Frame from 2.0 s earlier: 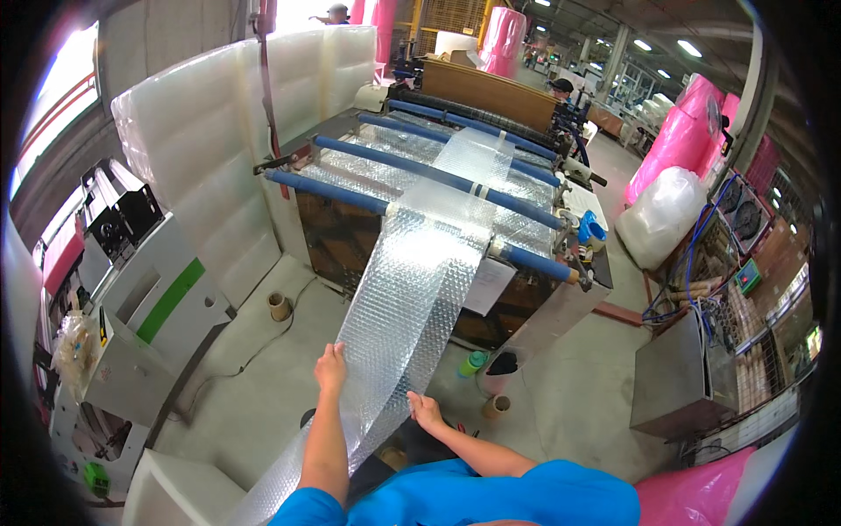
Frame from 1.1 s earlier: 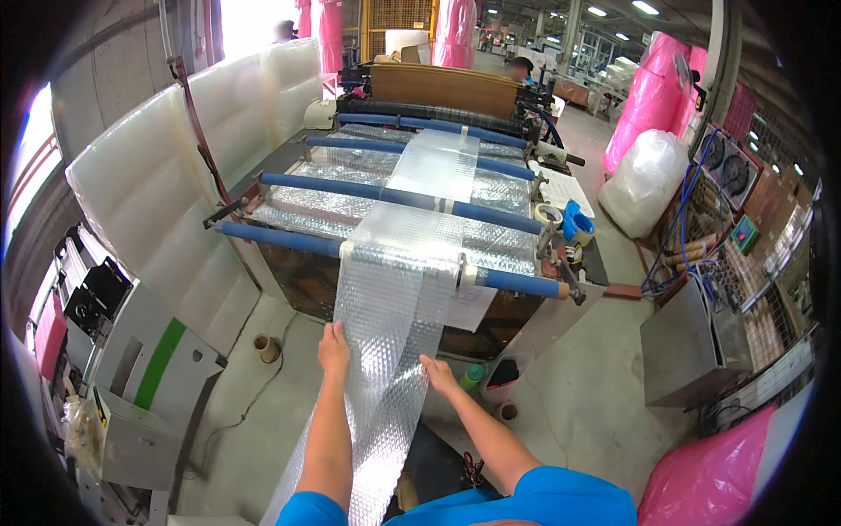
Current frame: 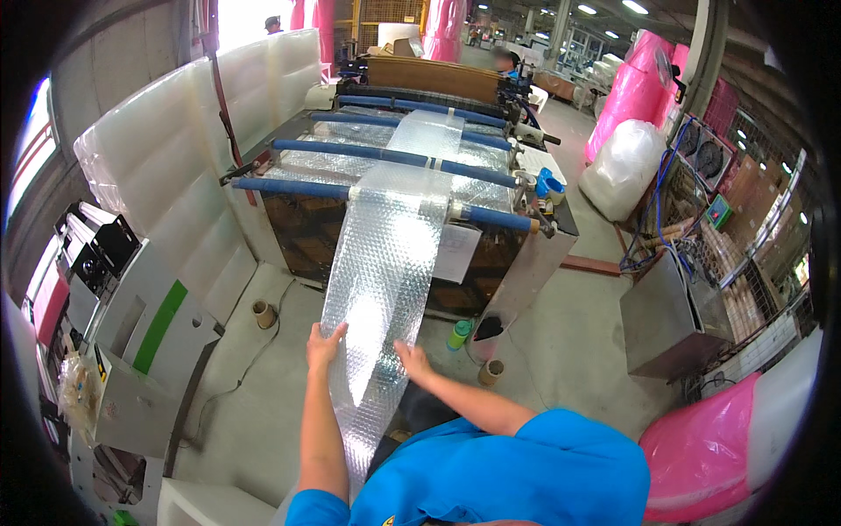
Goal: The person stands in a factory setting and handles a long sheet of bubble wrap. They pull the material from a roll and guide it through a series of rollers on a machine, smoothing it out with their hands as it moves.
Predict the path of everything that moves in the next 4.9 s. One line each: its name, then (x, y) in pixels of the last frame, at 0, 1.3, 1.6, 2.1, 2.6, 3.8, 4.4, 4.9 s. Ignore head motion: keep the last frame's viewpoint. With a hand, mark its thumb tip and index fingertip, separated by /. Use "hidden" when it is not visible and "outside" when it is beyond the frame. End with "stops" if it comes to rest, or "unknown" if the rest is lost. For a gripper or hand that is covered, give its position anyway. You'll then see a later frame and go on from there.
long clear bubble wrap sheet: (378, 292) (371, 287) (370, 281) (377, 263) (378, 280) (376, 286) (378, 281) (383, 272)
left hand: (343, 328)/(317, 326) (329, 342)/(321, 350) (337, 301)/(327, 309) (345, 248)/(330, 253) (338, 323)/(318, 326) (332, 335)/(323, 340) (338, 321)/(328, 327) (351, 257)/(337, 263)
right hand: (398, 339)/(396, 349) (391, 368)/(389, 373) (398, 322)/(395, 331) (412, 258)/(406, 269) (417, 259)/(412, 270) (401, 362)/(403, 376) (405, 348)/(404, 361) (422, 273)/(417, 284)

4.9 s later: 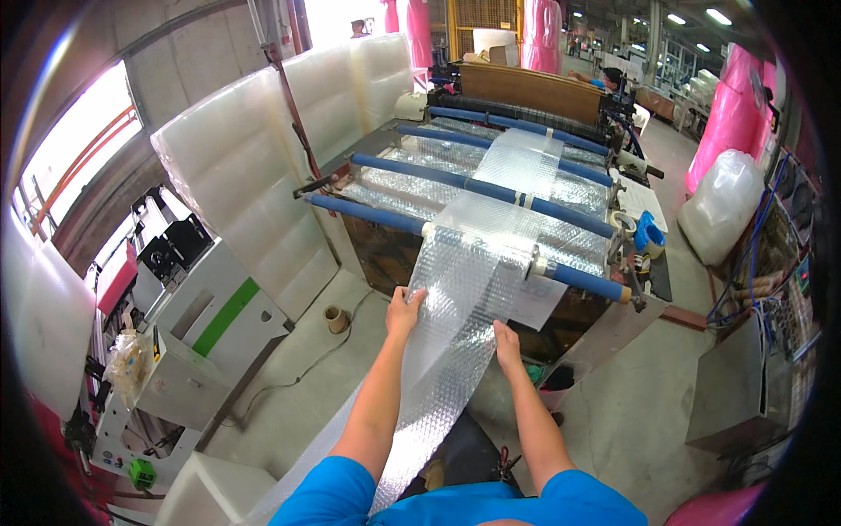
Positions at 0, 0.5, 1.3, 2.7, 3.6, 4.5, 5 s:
long clear bubble wrap sheet: (456, 316) (445, 334) (432, 350) (454, 322) (442, 335) (446, 334) (454, 329)
left hand: (424, 295)/(409, 297) (402, 376)/(377, 370) (364, 364)/(365, 369) (403, 317)/(402, 321) (414, 356)/(391, 330) (412, 357)/(392, 328) (399, 384)/(382, 378)
right hand: (497, 324)/(491, 333) (454, 391)/(453, 398) (441, 421)/(439, 431) (476, 363)/(473, 369) (370, 392)/(379, 369) (360, 397)/(373, 380) (447, 414)/(447, 418)

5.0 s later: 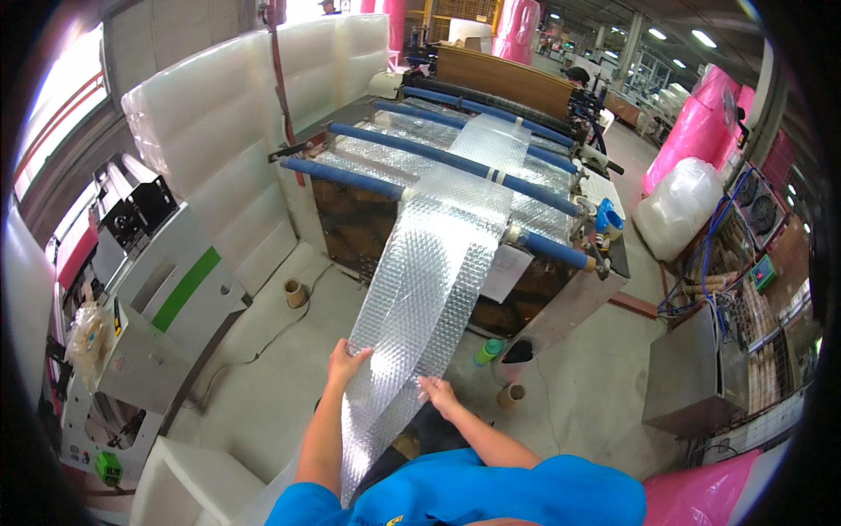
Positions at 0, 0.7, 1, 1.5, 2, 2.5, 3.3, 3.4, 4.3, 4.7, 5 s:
long clear bubble wrap sheet: (423, 296) (424, 288) (429, 277) (433, 288) (427, 295) (427, 295) (414, 302) (413, 300) (416, 296) (397, 325) (399, 340)
left hand: (370, 351)/(352, 346) (385, 298)/(371, 301) (396, 263)/(380, 259) (393, 297)/(388, 273) (386, 294)/(383, 270) (389, 293)/(387, 268) (374, 342)/(348, 327) (368, 350)/(349, 345) (370, 366)/(350, 362) (345, 368)/(322, 346) (352, 368)/(347, 345)
right hand: (419, 380)/(418, 385) (448, 325)/(444, 335) (464, 286)/(471, 280) (359, 329)/(364, 318) (351, 323)/(362, 305) (351, 323)/(363, 304) (435, 357)/(441, 353) (434, 362)/(430, 366) (423, 366)/(425, 376) (424, 370)/(445, 360) (347, 444)/(327, 416)

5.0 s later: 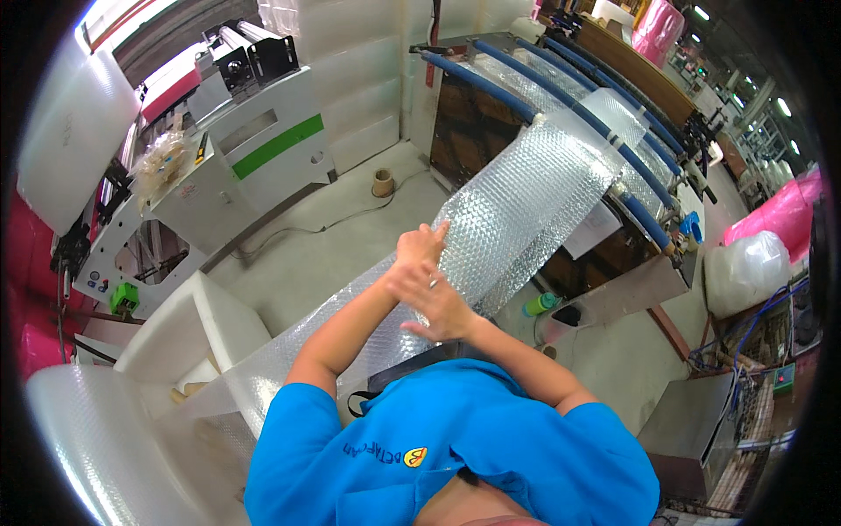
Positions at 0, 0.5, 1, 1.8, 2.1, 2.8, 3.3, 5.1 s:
long clear bubble wrap sheet: (493, 237) (499, 224) (502, 215) (526, 201) (520, 207) (497, 208) (509, 211) (487, 237)
left hand: (439, 246)/(443, 224) (439, 250)/(441, 230) (423, 249)/(412, 233) (491, 183)/(477, 185) (469, 239)/(452, 228) (417, 214)/(410, 221) (436, 241)/(418, 230) (505, 184)/(479, 182)
right hand: (413, 309)/(409, 272) (411, 276)/(409, 240) (494, 266)/(518, 251) (551, 237)/(545, 245) (510, 258)/(506, 264) (499, 270)/(493, 283) (490, 276)/(485, 280) (505, 270)/(500, 277)

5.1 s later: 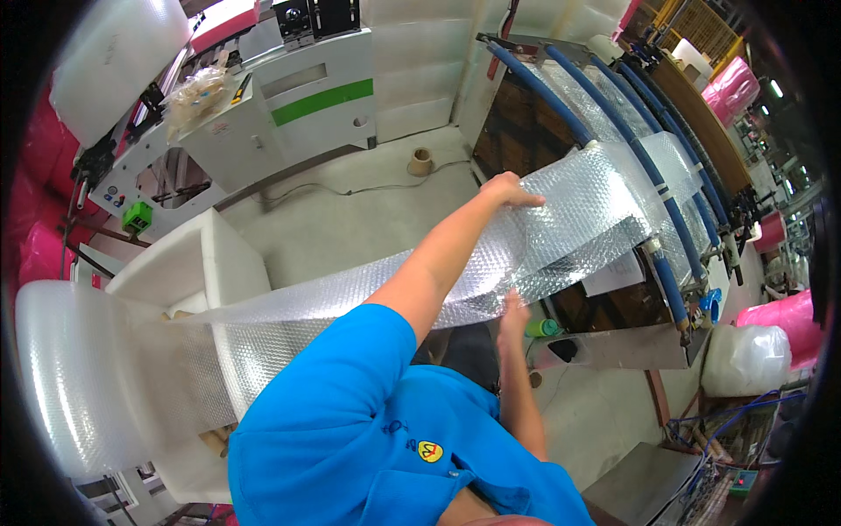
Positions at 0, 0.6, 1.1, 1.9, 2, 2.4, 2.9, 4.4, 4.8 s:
long clear bubble wrap sheet: (506, 252) (519, 246) (533, 242) (542, 234) (543, 235) (548, 229) (537, 237) stops
left hand: (540, 203)/(514, 193) (462, 236)/(448, 217) (451, 229)/(448, 234) (457, 239)/(450, 241) (465, 230)/(457, 234) (515, 193)/(507, 195) (492, 236)/(468, 214) (471, 229)/(459, 231) (470, 234)/(456, 234)
right hand: (514, 291)/(507, 297) (535, 283)/(524, 291) (536, 290)/(526, 302) (527, 290)/(517, 299) (533, 286)/(522, 296) (591, 251)/(581, 258) (530, 280)/(523, 288) (516, 298)/(506, 306) (513, 297)/(502, 308)

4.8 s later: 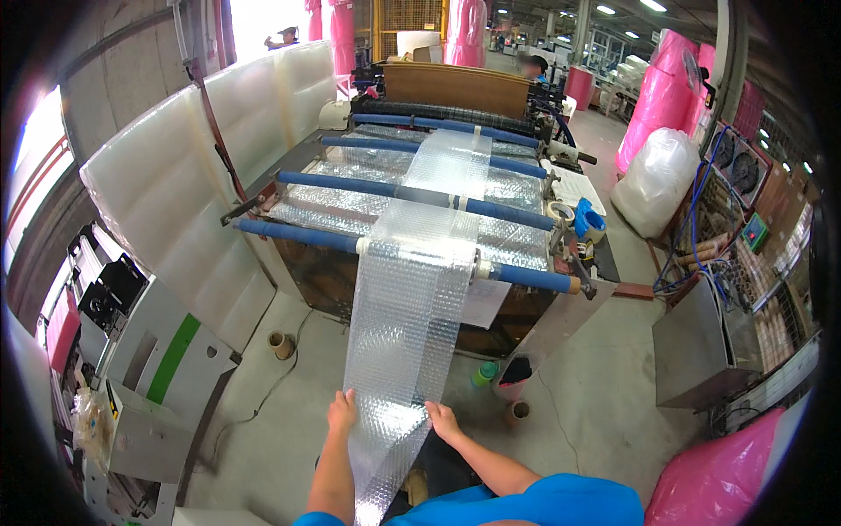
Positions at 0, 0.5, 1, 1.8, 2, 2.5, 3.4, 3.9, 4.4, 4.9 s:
long clear bubble wrap sheet: (401, 342) (403, 334) (398, 342) (391, 357) (390, 355) (393, 341) (396, 334) (398, 336) (382, 363) (392, 358)
left hand: (351, 392)/(343, 398) (359, 334)/(351, 341) (374, 384)/(338, 372) (356, 413)/(329, 405) (356, 412)/(329, 406) (358, 408)/(332, 398) (365, 356)/(348, 352) (375, 348)/(340, 344) (337, 376)/(315, 373) (356, 412)/(339, 405)
right hand: (428, 403)/(430, 416) (442, 341)/(440, 350) (427, 366)/(432, 369) (421, 409)/(425, 419) (418, 407)/(425, 417) (415, 405)/(415, 411) (427, 354)/(425, 366) (435, 340)/(438, 341) (410, 424)/(409, 434) (419, 415)/(423, 425)

